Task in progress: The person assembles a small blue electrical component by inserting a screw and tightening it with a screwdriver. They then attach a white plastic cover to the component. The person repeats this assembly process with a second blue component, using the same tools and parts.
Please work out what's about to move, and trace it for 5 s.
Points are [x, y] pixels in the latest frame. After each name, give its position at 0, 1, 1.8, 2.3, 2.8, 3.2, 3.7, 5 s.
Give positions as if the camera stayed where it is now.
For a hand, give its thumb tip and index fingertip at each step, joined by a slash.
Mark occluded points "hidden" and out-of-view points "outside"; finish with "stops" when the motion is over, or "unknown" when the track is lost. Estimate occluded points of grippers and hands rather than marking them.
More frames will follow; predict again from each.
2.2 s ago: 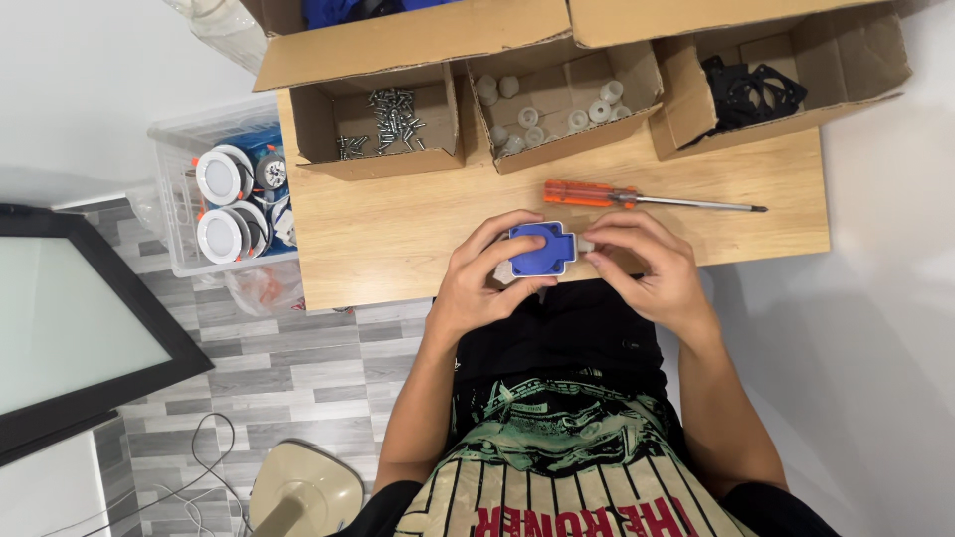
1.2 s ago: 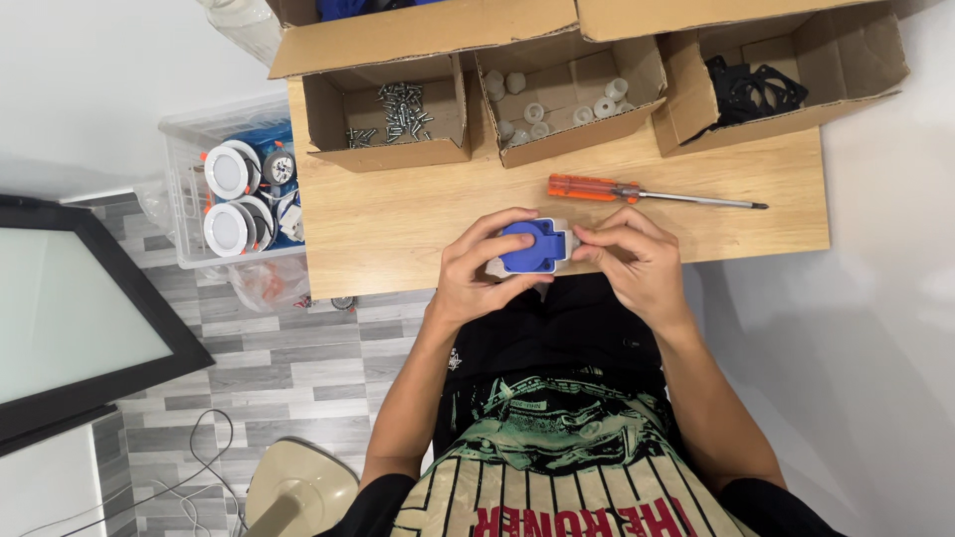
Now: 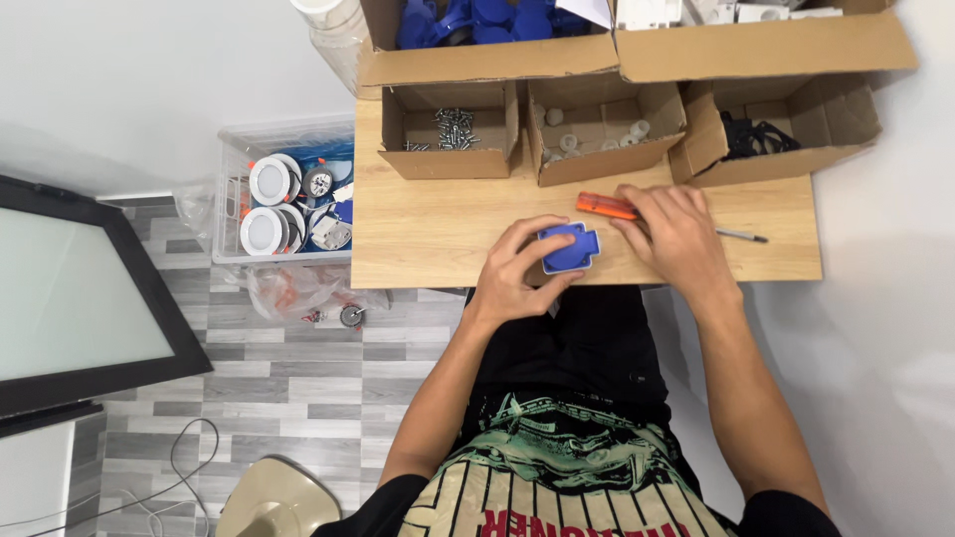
orange-handled screwdriver: [660, 216] [505, 94] [531, 97] [681, 159] [710, 200] [701, 186] [679, 195] [639, 168]
small silver screw: hidden hidden [448, 84] [513, 145] [535, 195] [535, 186] [526, 202] [599, 211]
left hand: [582, 270]/[574, 236] [575, 265]/[575, 237] [576, 272]/[573, 239] [523, 232]/[516, 210] [536, 206]/[529, 189] [537, 194]/[533, 184] [529, 207]/[529, 197] [588, 272]/[576, 229]
right hand: [615, 223]/[619, 190] [521, 119]/[551, 87] [571, 118]/[610, 89] [747, 166]/[824, 151] [782, 206]/[849, 187] [762, 193]/[832, 170] [743, 204]/[810, 171] [682, 153]/[694, 63]

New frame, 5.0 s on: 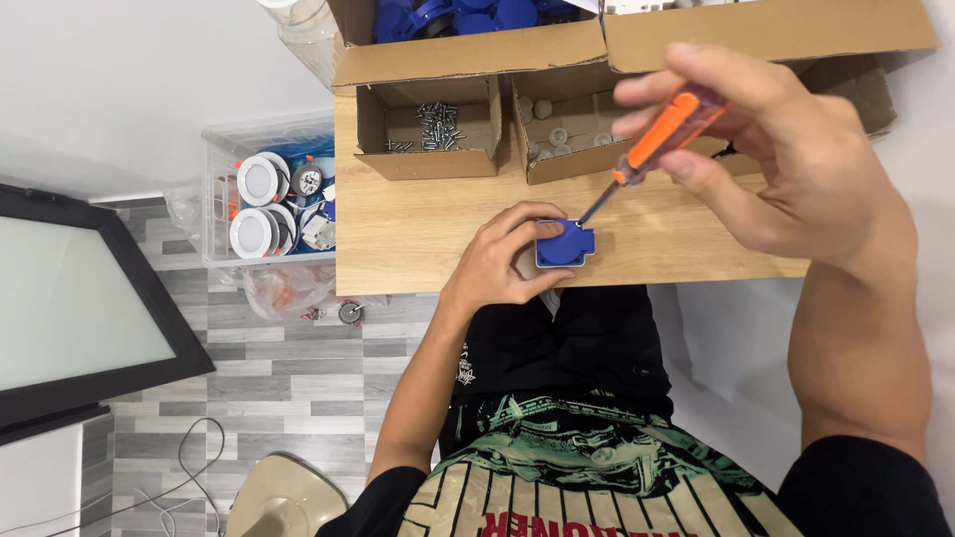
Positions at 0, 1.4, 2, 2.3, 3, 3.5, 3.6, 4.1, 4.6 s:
orange-handled screwdriver: [621, 178] [606, 194] [608, 194] [608, 195] [603, 201] [608, 194] [605, 194] [602, 195] [598, 206]
right hand: [669, 157]/[678, 58] [645, 179]/[615, 87] [571, 168]/[624, 105] [622, 195]/[612, 120] [627, 196]/[609, 119] [553, 213]/[620, 130] [558, 220]/[617, 122] [581, 195]/[599, 129] [611, 212]/[600, 149]

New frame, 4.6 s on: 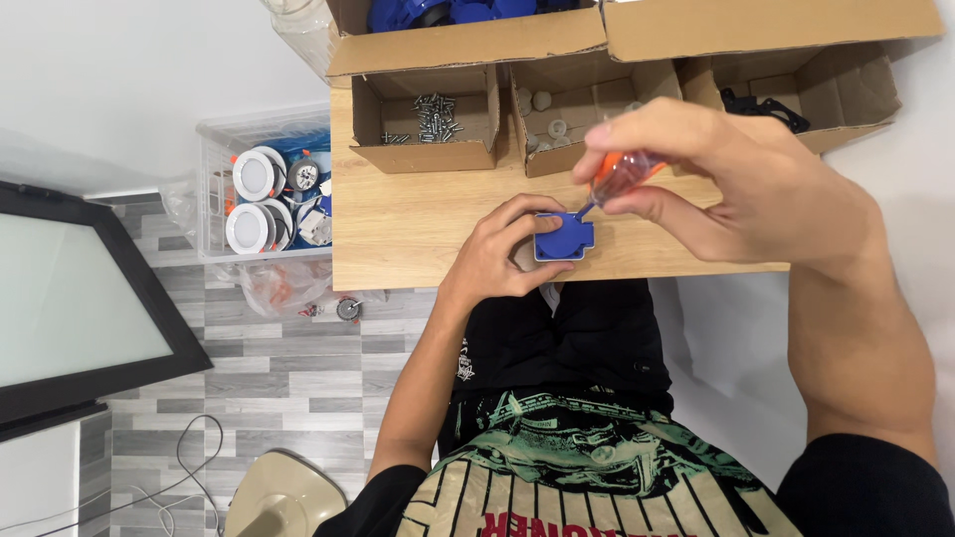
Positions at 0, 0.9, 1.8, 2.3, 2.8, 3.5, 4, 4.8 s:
orange-handled screwdriver: [598, 195] [604, 189] [598, 186] [596, 186] [593, 181] [604, 174] [604, 115] [473, 73]
small silver screw: [579, 218] [583, 219] [581, 218] [581, 216] [583, 218] [573, 211] [572, 211] [565, 203]
left hand: [576, 270]/[561, 226] [575, 268]/[561, 226] [575, 268]/[561, 226] [575, 268]/[561, 226] [576, 267]/[562, 226] [591, 256]/[558, 228] [593, 258]/[558, 220] [588, 244]/[551, 207]
right hand: [611, 202]/[601, 136] [580, 191]/[593, 132] [575, 190]/[590, 116] [608, 186]/[583, 108] [587, 176]/[578, 117] [584, 174]/[620, 116] [667, 120]/[679, 111] [508, 91]/[522, 65]

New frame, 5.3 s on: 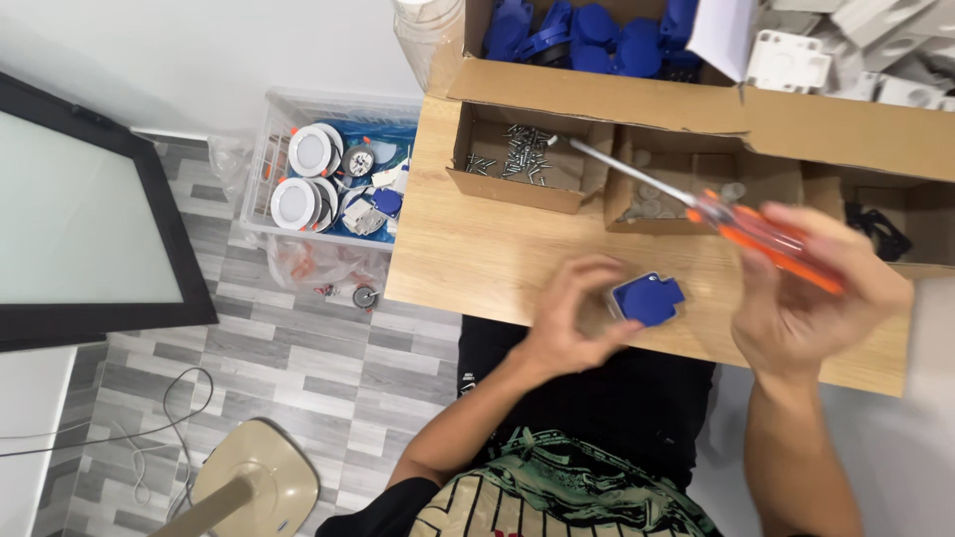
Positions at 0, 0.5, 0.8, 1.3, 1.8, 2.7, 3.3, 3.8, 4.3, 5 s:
orange-handled screwdriver: [697, 204] [749, 370] [745, 391] [739, 386] [741, 391] [859, 376] [842, 306] [789, 312] [794, 337] [783, 331]
small silver screw: [554, 140] [582, 294] [580, 321] [563, 321] [565, 338] [648, 357] [720, 326] [719, 329] [737, 336] [727, 331]
left hand: [639, 327]/[620, 274] [589, 308]/[587, 279] [578, 322]/[592, 316] [554, 320]/[564, 314] [561, 339]/[577, 335] [657, 376]/[654, 290] [649, 342]/[665, 278] stops
right hand: [750, 250]/[825, 247] [827, 430]/[889, 428] [825, 444]/[885, 445] [815, 431]/[864, 425] [818, 433]/[867, 427] outside [930, 307]/outside [772, 304]/[883, 230] [848, 361]/[884, 275] [820, 345]/[835, 277]

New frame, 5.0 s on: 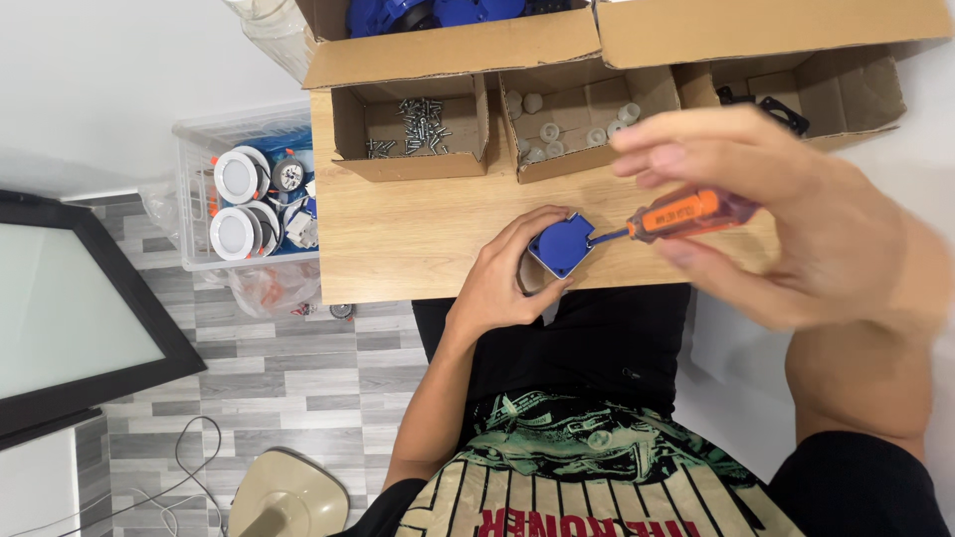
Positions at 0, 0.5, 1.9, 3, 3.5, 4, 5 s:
orange-handled screwdriver: [636, 228] [640, 224] [628, 229] [637, 243] [622, 239] [622, 226] [616, 238]
right hand: [680, 234]/[655, 161] [606, 235]/[662, 154] [683, 235]/[657, 163] [658, 266]/[651, 194] [618, 266]/[615, 197] [595, 222]/[616, 149] [590, 278]/[605, 189]

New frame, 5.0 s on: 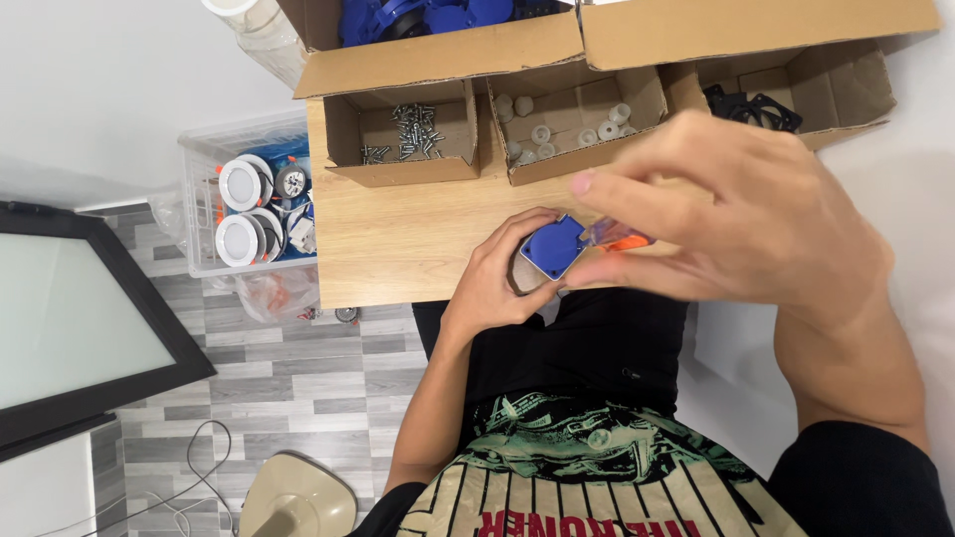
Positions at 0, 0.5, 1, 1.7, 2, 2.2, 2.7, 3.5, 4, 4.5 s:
orange-handled screwdriver: [597, 236] [600, 239] [600, 241] [576, 228] [564, 218] [562, 210] [610, 166] [457, 106] [472, 118] [475, 108]
small silver screw: [579, 243] [579, 245] [579, 244] [565, 241] [554, 232] [549, 231] [557, 228] hidden hidden hidden
left hand: [564, 281]/[556, 218] [566, 282]/[556, 220] [564, 282]/[555, 218] [576, 296]/[538, 223] [582, 281]/[534, 213] [581, 278]/[534, 215] [578, 280]/[533, 219] [573, 264]/[536, 209] stops
right hand: [574, 276]/[583, 187] [593, 273]/[594, 171] [653, 253]/[584, 210] [575, 231]/[579, 178] [566, 194]/[598, 144] [567, 191]/[606, 132] [696, 168]/[713, 125] [512, 125]/[536, 89] [527, 147]/[557, 114] [534, 129]/[572, 97]

